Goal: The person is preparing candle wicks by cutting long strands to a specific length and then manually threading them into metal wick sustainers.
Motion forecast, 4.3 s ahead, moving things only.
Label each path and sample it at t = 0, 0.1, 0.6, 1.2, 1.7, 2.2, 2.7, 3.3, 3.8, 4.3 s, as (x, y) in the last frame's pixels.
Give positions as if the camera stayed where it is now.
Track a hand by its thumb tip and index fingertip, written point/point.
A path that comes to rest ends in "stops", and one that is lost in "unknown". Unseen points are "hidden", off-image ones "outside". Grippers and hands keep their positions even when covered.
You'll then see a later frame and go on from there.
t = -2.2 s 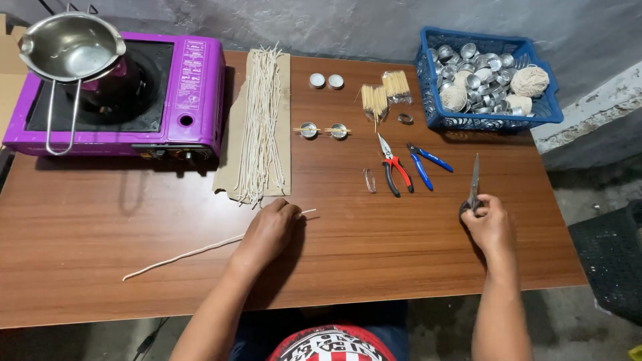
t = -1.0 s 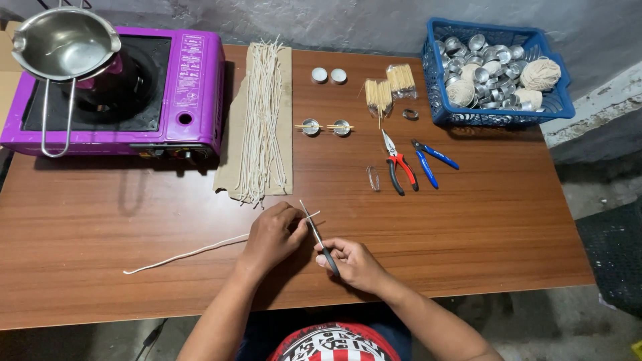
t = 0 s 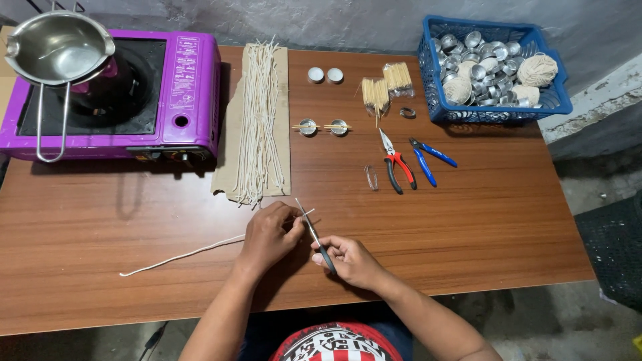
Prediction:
black-handled scissors: (316, 239) (316, 239) (317, 238) (318, 238) (317, 238) (320, 234) (320, 234) (336, 228) (458, 169) (479, 159)
long white wick strand: (216, 245) (216, 245) (216, 244) (216, 242) (216, 242) (219, 239) (220, 238) (205, 232) (196, 231) (194, 231)
left hand: (300, 220)/(299, 217) (300, 220)/(299, 217) (301, 219)/(299, 217) (303, 219)/(300, 219) (302, 220)/(300, 219) (305, 217)/(303, 216) (305, 217)/(302, 216) (294, 222)/(293, 220) (283, 223)/(286, 222) (293, 214)/(294, 212)
right hand: (314, 258)/(313, 246) (314, 257)/(313, 245) (315, 257)/(312, 247) (314, 256)/(312, 244) (314, 258)/(312, 246) (315, 251)/(311, 244) (315, 247)/(311, 244) (333, 255)/(331, 235) (458, 187)/(467, 165) (479, 173)/(481, 165)

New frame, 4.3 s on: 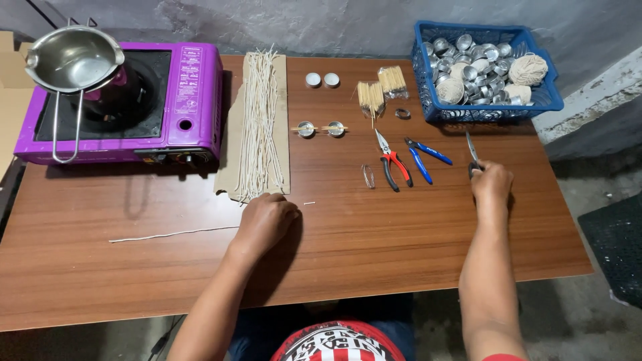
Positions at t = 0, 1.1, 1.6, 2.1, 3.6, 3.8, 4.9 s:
pair of wooden toothpicks: hidden hidden hidden hidden (369, 139) (347, 170) (331, 188)
left hand: (293, 214)/(294, 212) (299, 210)/(298, 209) (317, 212)/(315, 210) (318, 210)/(315, 208) (318, 206)/(317, 201) (322, 199)/(323, 188) (321, 186)/(316, 183)
right hand: (475, 173)/(477, 165) (473, 166)/(472, 162) (380, 127)/(380, 126) (374, 120)/(374, 123) (376, 149)/(375, 151) (359, 176)/(354, 177) (337, 198)/(335, 185)

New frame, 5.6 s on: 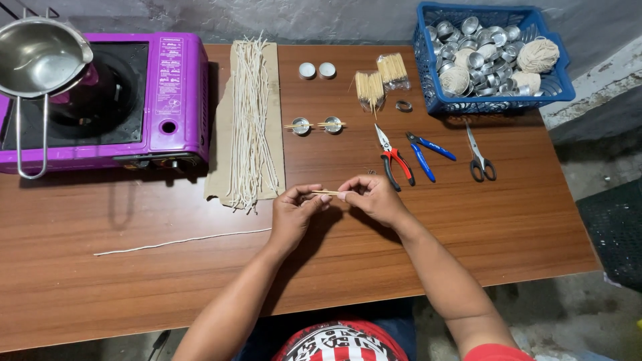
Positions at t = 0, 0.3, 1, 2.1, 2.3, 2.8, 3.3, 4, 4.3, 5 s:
oblong coil of thin wire: (371, 173) (371, 173) (371, 173) (371, 173) (371, 173) (371, 173) (369, 185) (351, 218) (348, 222) (335, 226)
right hand: (344, 198)/(340, 189) (340, 198)/(336, 186) (338, 200)/(334, 195) (337, 199)/(336, 195) (338, 200)/(336, 195) (386, 174)/(383, 169) (369, 177)/(376, 169) (337, 199)/(335, 195) (333, 202)/(332, 196) (338, 198)/(337, 191)

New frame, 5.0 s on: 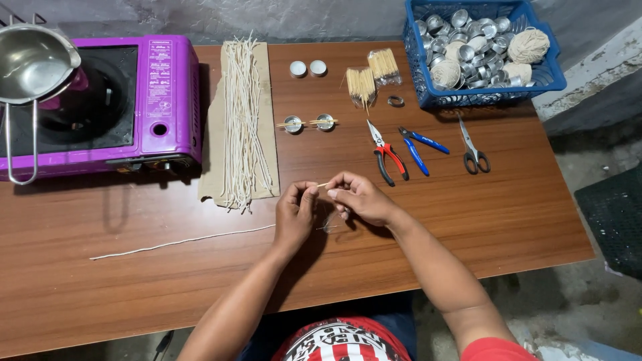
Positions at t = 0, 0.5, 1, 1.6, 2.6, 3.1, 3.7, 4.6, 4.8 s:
pair of wooden toothpicks: (320, 186) (324, 187) (325, 184) (328, 184) (324, 181) (325, 181) (325, 183) (324, 192) (328, 198)
left hand: (311, 186)/(314, 187) (316, 187)/(318, 186) (321, 184)/(321, 183) (321, 185)/(322, 185) (319, 182)/(322, 182) (322, 184)/(322, 181) (323, 187)/(323, 182) (320, 199)/(325, 199) (322, 202)/(327, 200)
right hand: (332, 195)/(330, 188) (322, 200)/(323, 199) (325, 197)/(324, 192) (328, 197)/(325, 191) (324, 184)/(324, 178) (327, 186)/(328, 180) (327, 188)/(326, 182) (326, 194)/(324, 191) (328, 197)/(324, 195)

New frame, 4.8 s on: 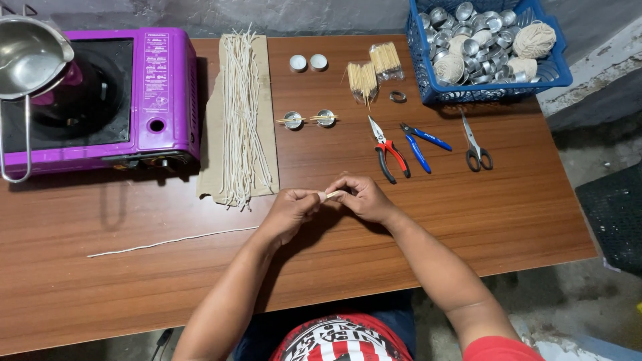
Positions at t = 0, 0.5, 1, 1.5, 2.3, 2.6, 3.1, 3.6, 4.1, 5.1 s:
pair of wooden toothpicks: (329, 196) (331, 205) (321, 189) (321, 183) (321, 184) (322, 183) (323, 185) (324, 187) (328, 197) (318, 187)
left hand: (323, 200)/(328, 198) (324, 208)/(328, 205) (320, 191)/(321, 189) (319, 187)/(323, 182) (322, 186)/(326, 180) (319, 191)/(325, 187) (320, 190)/(322, 193) (318, 194)/(317, 199) (320, 203)/(319, 209) (316, 191)/(322, 189)

